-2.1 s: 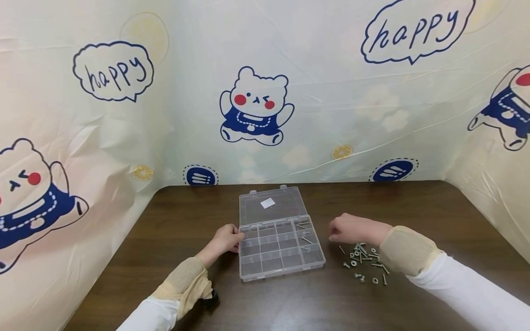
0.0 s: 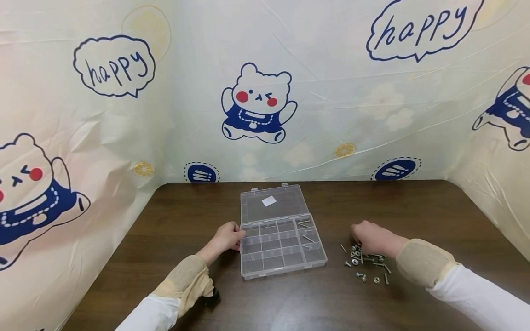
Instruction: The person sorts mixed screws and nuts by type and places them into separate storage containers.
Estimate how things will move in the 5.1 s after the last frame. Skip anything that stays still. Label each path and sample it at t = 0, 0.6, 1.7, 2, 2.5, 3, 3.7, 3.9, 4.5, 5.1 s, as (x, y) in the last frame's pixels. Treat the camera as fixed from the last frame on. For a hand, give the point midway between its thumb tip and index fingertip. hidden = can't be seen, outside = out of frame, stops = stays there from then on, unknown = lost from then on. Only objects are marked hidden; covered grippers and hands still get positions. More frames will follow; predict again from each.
silver screw: (355, 239) (342, 219) (304, 226) (307, 244) stops
right hand: (355, 245) (342, 229) (305, 230) (304, 233) (320, 238) (336, 243) (355, 247) stops

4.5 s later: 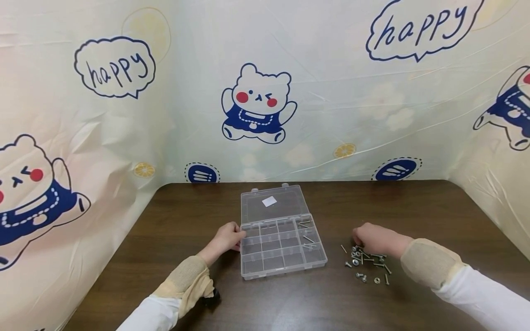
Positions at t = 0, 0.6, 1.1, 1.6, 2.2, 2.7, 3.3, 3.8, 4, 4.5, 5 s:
silver screw: (356, 242) (354, 241) (351, 230) (326, 221) (307, 227) (309, 236) (309, 236) (309, 236) hidden hidden hidden
right hand: (356, 247) (355, 246) (350, 237) (325, 225) (302, 230) (305, 232) (330, 235) (346, 242) (349, 243) (354, 250) (355, 251)

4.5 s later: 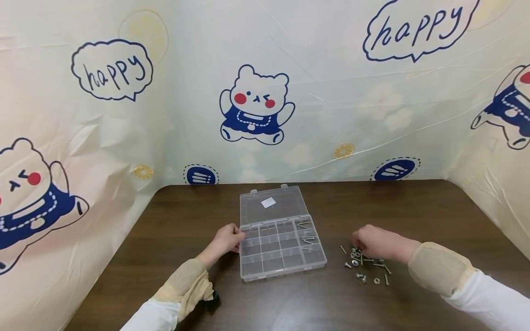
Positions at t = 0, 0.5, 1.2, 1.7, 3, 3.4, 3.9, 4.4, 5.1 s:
silver screw: (359, 249) (358, 251) (357, 239) (349, 229) (307, 230) (308, 239) (308, 239) (308, 239) hidden
right hand: (353, 250) (354, 251) (353, 239) (342, 231) (303, 231) (302, 232) (316, 232) (334, 238) (353, 248)

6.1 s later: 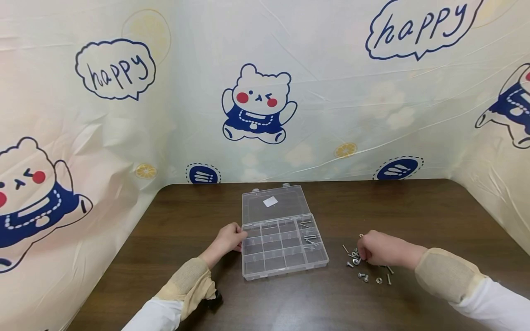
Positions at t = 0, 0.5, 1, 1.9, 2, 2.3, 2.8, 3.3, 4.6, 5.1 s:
long silver screw: (365, 259) (363, 252) (356, 237) (320, 231) (317, 233) (311, 244) (311, 257) stops
right hand: (361, 260) (359, 250) (350, 236) (317, 234) (314, 235) (308, 243) (308, 247) (324, 244) (334, 247) (334, 245)

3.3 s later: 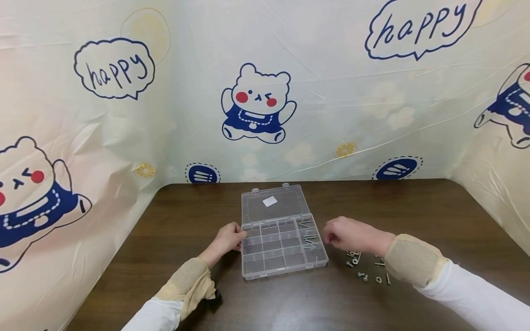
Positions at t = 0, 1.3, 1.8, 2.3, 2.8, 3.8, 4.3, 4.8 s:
thin silver screw: hidden (339, 245) (337, 243) (326, 239) (313, 246) (313, 255) stops
right hand: (323, 243) (334, 247) (333, 245) (321, 238) (307, 244) (327, 249) (340, 254) (342, 256)

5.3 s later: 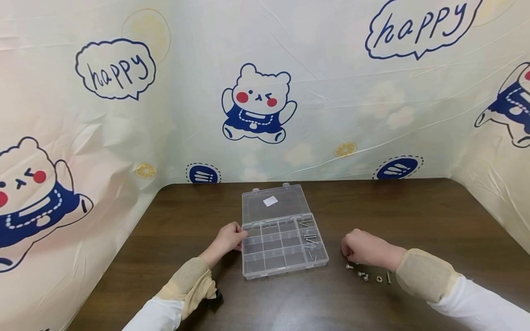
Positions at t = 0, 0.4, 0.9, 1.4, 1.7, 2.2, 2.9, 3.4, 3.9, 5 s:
short silver screw: (349, 266) (344, 257) (339, 242) (322, 238) (313, 243) (321, 253) stops
silver screw: hidden hidden hidden hidden hidden hidden (361, 257) (361, 257) (361, 255) (354, 246)
right hand: (341, 257) (343, 258) (334, 242) (318, 239) (308, 244) (312, 246) (341, 247) (352, 253) (359, 258) (350, 247)

